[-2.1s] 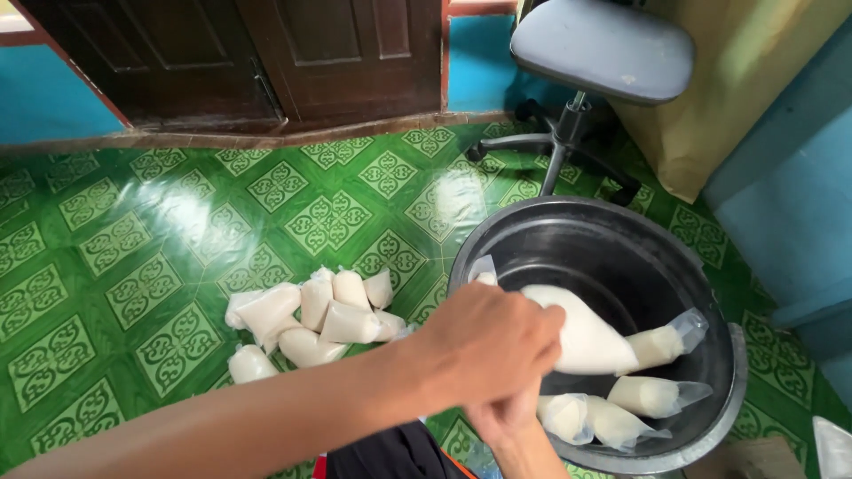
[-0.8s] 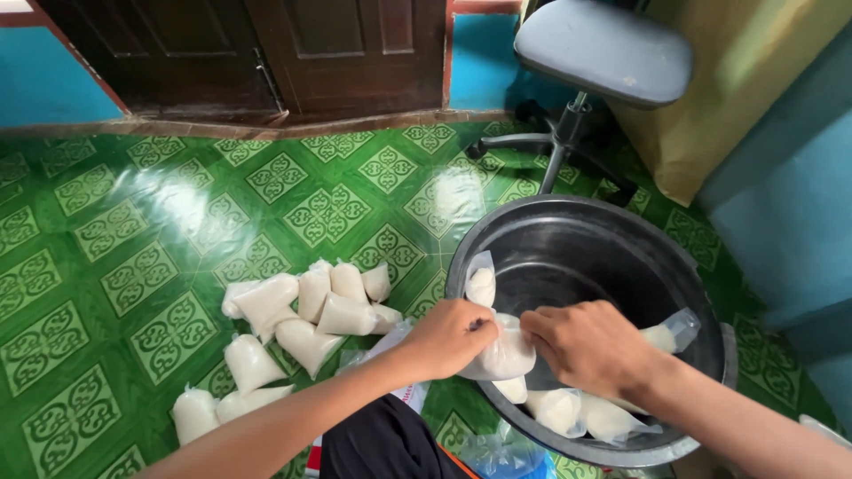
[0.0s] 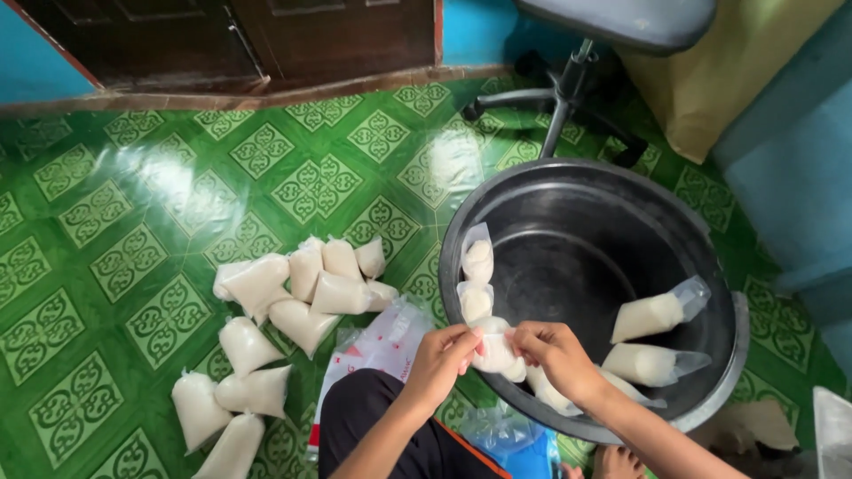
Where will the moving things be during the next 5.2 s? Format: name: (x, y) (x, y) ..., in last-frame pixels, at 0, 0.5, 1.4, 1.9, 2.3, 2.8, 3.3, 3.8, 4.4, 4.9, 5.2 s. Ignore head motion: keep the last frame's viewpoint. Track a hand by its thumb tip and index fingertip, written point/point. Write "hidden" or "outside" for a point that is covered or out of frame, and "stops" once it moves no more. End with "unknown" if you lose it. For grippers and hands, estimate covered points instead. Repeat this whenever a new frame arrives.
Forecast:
clear plastic bag of white granules: (494, 349) (500, 348) (496, 346) (491, 347) (494, 347) (493, 350) (495, 355) (496, 366) stops
left hand: (477, 333)/(480, 360) (485, 336)/(485, 356) (486, 349)/(494, 338) (475, 346)/(489, 335) (484, 339)/(477, 333) (487, 343)/(488, 332) (489, 349)/(482, 342) (483, 360)/(479, 352) (497, 367)/(486, 345) (498, 355)/(485, 355) (481, 356)/(469, 359)
right hand: (516, 333)/(520, 362) (522, 331)/(536, 358) (517, 327)/(499, 331) (511, 338)/(496, 329) (507, 332)/(506, 318) (501, 347)/(486, 327) (505, 343)/(495, 343) (522, 366)/(498, 351) (510, 365)/(515, 364) (518, 364)/(512, 357) (525, 367)/(513, 356)

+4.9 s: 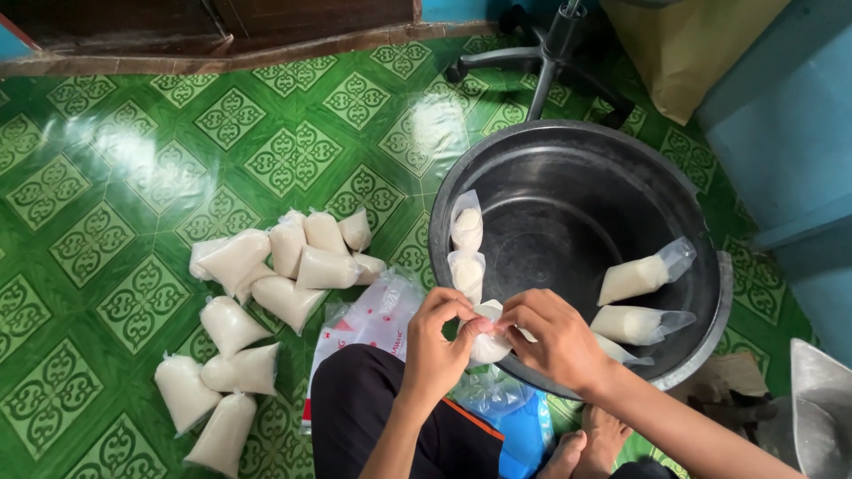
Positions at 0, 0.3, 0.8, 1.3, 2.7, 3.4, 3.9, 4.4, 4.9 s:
left hand: (489, 325)/(476, 327) (472, 327)/(460, 331) (488, 350)/(468, 333) (477, 334)/(481, 338) (479, 345)/(481, 313) (488, 342)/(490, 353) (482, 350)/(483, 364) (483, 340)/(487, 339) (493, 324)/(471, 310)
right hand: (510, 334)/(504, 327) (516, 337)/(505, 327) (518, 341)/(509, 328) (513, 344)/(501, 336) (523, 335)/(501, 321) (517, 333)/(512, 333) (510, 328)/(508, 325) (500, 323)/(520, 337) (499, 324)/(492, 322)

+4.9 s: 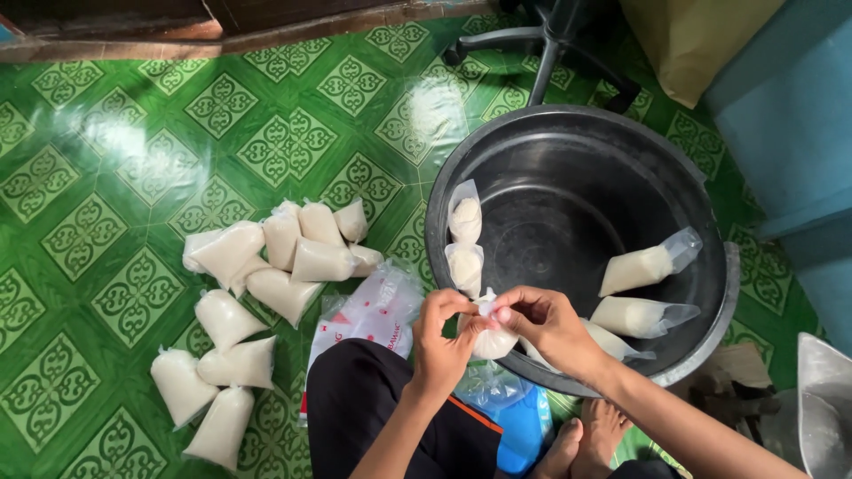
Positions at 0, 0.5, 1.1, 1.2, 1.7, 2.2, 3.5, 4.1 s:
left hand: (493, 319)/(470, 304) (488, 333)/(488, 322) (484, 325)/(467, 305) (484, 324)/(467, 304) (485, 333)/(465, 307) (484, 332)/(472, 319) (481, 328)/(479, 325) (469, 333)/(466, 321)
right hand: (499, 317)/(492, 316) (500, 317)/(485, 307) (499, 314)/(488, 305) (507, 319)/(489, 315) (518, 339)/(492, 324) (507, 337)/(501, 329) (511, 331)/(506, 317) (519, 338)/(514, 328)

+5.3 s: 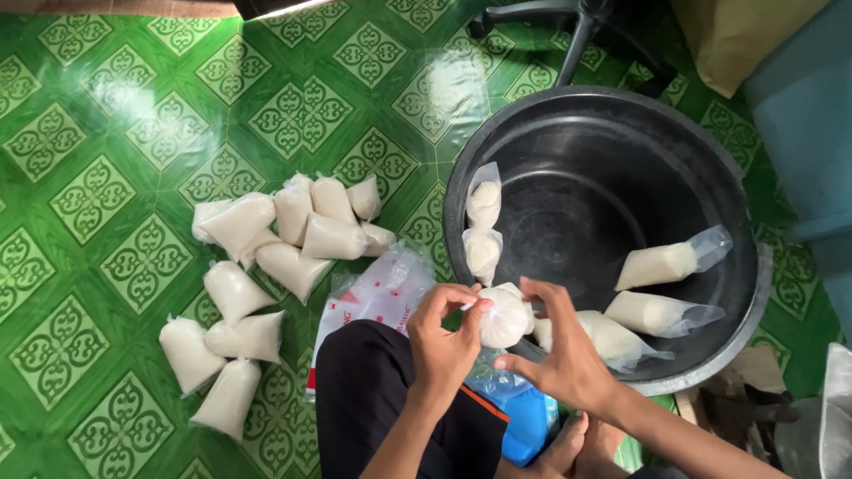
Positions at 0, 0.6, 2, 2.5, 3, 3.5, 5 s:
clear plastic bag of white granules: (503, 317) (561, 274) (251, 307) (265, 309) (264, 296) stops
clear plastic bag of white granules: (483, 201) (483, 201) (483, 201) (483, 201) (483, 201) (483, 201) (482, 175)
left hand: (488, 307)/(475, 306) (467, 358)/(439, 310) (258, 312)/(212, 315) (293, 324)/(238, 319) (319, 310)/(293, 289) (477, 384)/(467, 364) unknown
right hand: (497, 365)/(524, 288) (602, 252)/(542, 256) (604, 311)/(589, 307) unknown

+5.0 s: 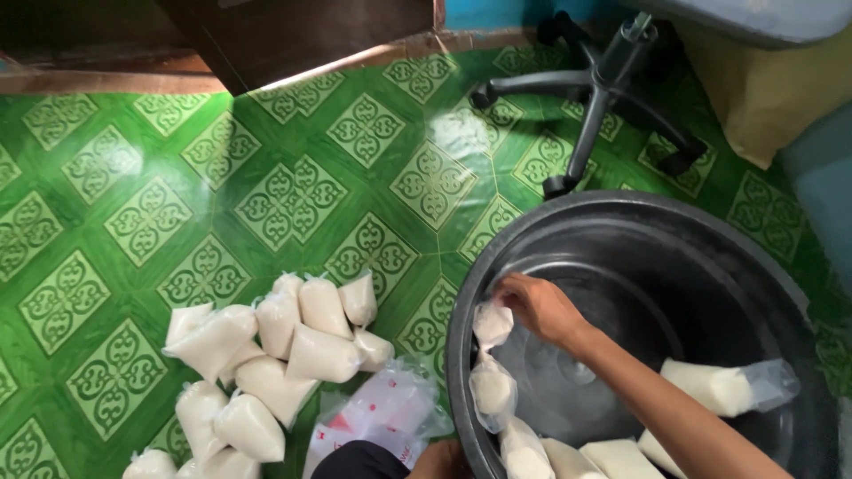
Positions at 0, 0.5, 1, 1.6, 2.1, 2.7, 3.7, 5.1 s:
clear plastic bag of white granules: (493, 321) (538, 328) outside outside outside outside outside outside
right hand: (506, 301)/(496, 300) (584, 328)/(564, 318) outside outside outside outside outside outside

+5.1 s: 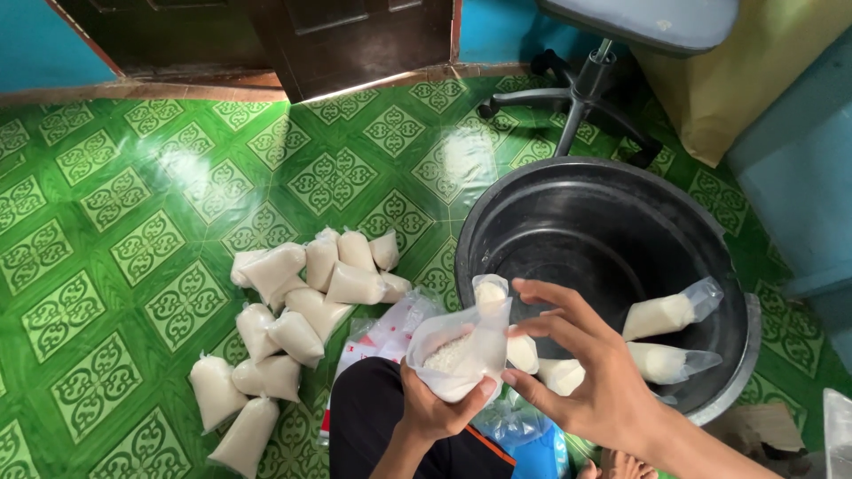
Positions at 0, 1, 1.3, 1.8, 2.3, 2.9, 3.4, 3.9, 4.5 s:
clear plastic bag of white granules: (457, 357) (486, 384) (489, 382) (495, 399) (499, 411) (511, 421) (493, 362) (485, 331) (528, 356)
left hand: (486, 385)/(467, 332) (497, 422)/(495, 375) (501, 418)/(500, 368) (524, 427)/(512, 391) (511, 446)/(510, 394) (517, 463)/(508, 408) (518, 398)/(492, 355) (517, 359)/(473, 317) (515, 425)/(485, 301)
right hand: (514, 383)/(523, 359) (535, 385)/(514, 281) (536, 375)/(510, 299) (489, 362)/(520, 352) (498, 335)/(532, 355) (526, 341)/(562, 357) (611, 299)/(512, 295) (516, 357)/(472, 351) (518, 435)/(482, 438)

